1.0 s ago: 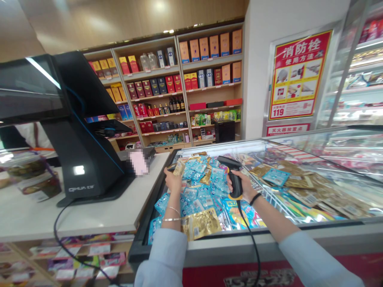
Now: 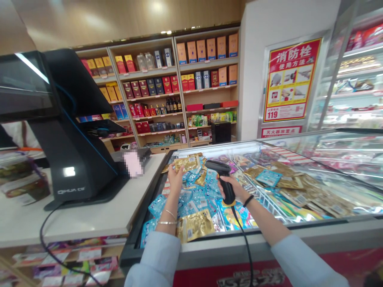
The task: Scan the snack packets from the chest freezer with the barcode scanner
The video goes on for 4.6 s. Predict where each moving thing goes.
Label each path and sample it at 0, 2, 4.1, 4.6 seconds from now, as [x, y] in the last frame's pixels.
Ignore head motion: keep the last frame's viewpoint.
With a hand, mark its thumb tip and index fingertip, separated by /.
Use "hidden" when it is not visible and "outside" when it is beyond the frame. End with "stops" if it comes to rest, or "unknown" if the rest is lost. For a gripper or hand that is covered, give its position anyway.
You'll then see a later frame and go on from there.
black barcode scanner: [224, 180] [350, 183] [246, 168] [219, 174]
gold snack packet: [183, 164] [267, 163] hidden hidden
left hand: [183, 165]/[177, 164] [266, 171]/[263, 161] [179, 171]/[168, 166] [187, 180]/[173, 171]
right hand: [220, 177]/[218, 178] [352, 180]/[339, 181] [245, 167]/[240, 168] [216, 171]/[217, 180]

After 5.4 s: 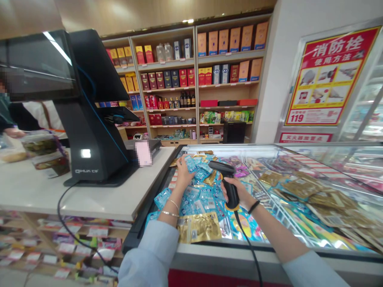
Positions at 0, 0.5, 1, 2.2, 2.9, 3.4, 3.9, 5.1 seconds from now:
black barcode scanner: [228, 183] [228, 182] [227, 180] [232, 181] [230, 182] [232, 182] [342, 191] outside
blue snack packet: [193, 164] [193, 160] [195, 163] [197, 163] [196, 161] [195, 163] [220, 159] [316, 192]
left hand: [193, 173]/[185, 155] [196, 171]/[187, 152] [198, 173]/[192, 154] [195, 167]/[195, 172] [195, 165]/[193, 171] [196, 169]/[195, 165] [221, 168]/[213, 156] [313, 190]/[298, 174]
right hand: [223, 179]/[224, 187] [223, 180]/[223, 185] [226, 178]/[221, 179] [228, 177]/[223, 179] [227, 178]/[222, 180] [230, 177]/[224, 179] [337, 184]/[323, 192] outside/[367, 205]

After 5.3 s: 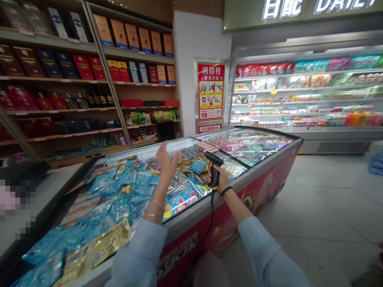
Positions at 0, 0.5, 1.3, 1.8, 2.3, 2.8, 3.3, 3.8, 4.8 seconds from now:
black barcode scanner: [214, 167] [163, 170] [136, 184] [135, 184] [133, 184] [134, 186] [136, 183] [146, 179] [221, 164]
blue snack packet: hidden hidden [105, 187] [107, 180] [104, 175] [100, 176] [97, 176] [133, 171] [190, 163]
left hand: [180, 151]/[170, 141] [64, 179]/outside [116, 191]/[102, 193] [113, 192]/[104, 177] [102, 187]/[103, 179] [99, 187]/[100, 177] [97, 187]/[98, 178] unknown
right hand: [216, 165]/[212, 165] [161, 170]/[157, 172] [130, 182]/[132, 185] [129, 182]/[130, 183] [127, 184]/[132, 186] [127, 186]/[132, 188] [131, 183]/[134, 186] [143, 173]/[141, 182] [220, 163]/[218, 164]

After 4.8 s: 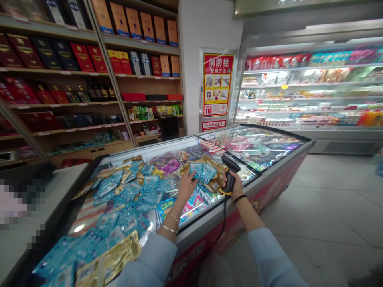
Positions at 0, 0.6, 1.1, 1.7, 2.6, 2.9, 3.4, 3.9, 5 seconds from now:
black barcode scanner: [230, 174] [230, 173] [231, 174] [233, 174] [204, 173] [170, 178] [155, 192] [154, 194] [152, 198]
blue snack packet: [196, 171] [198, 172] [200, 175] [209, 182] stops
blue snack packet: hidden hidden hidden hidden hidden [126, 195] [126, 195] [123, 189] [108, 187]
left hand: [196, 179]/[196, 171] [203, 185]/[197, 171] [205, 186]/[200, 173] [209, 195]/[209, 178] [165, 164]/[155, 152] [119, 184]/[109, 175] [125, 194]/[119, 191] [125, 196]/[119, 194] [115, 192]/[112, 195]
right hand: [229, 172]/[226, 173] [230, 173]/[226, 173] [231, 174]/[227, 173] [233, 173]/[229, 173] [205, 172]/[200, 171] [169, 177]/[167, 182] [151, 189]/[150, 192] [152, 190]/[147, 192] [148, 198]/[145, 201]

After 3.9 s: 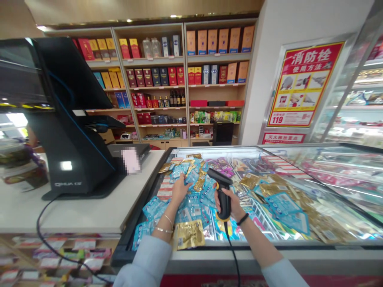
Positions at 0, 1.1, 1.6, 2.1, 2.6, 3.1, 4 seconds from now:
black barcode scanner: [223, 192] [221, 196] [223, 194] [279, 212] [322, 213] [324, 206] [336, 212]
blue snack packet: [191, 177] [182, 171] [183, 169] [217, 174] [274, 194] [279, 191] [284, 194]
left hand: [191, 183]/[187, 179] [185, 177]/[182, 178] [183, 175]/[181, 170] [215, 179]/[211, 165] [282, 210]/[270, 188] [289, 204]/[277, 184] [285, 184]/[259, 165]
right hand: [221, 188]/[215, 188] [218, 193]/[213, 195] [222, 191]/[216, 192] [280, 207]/[267, 205] [325, 209]/[310, 205] [326, 203]/[313, 201] [335, 211]/[319, 204]

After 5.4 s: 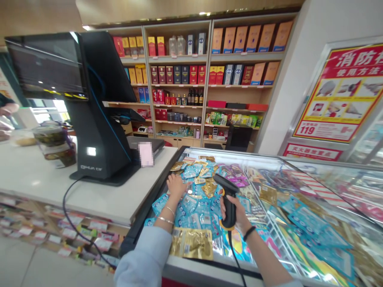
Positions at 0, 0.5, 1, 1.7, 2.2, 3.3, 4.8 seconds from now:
black barcode scanner: [228, 198] [227, 200] [227, 200] [228, 201] [228, 199] [227, 198] outside
blue snack packet: hidden hidden hidden hidden hidden [199, 174] [286, 205]
left hand: [189, 180]/[179, 179] [195, 184]/[192, 189] [188, 178]/[190, 180] unknown
right hand: [226, 196]/[220, 195] [225, 197]/[219, 196] [224, 197]/[218, 193] [225, 197]/[218, 193] [226, 196]/[220, 197] [225, 199]/[222, 198] outside/[365, 262]

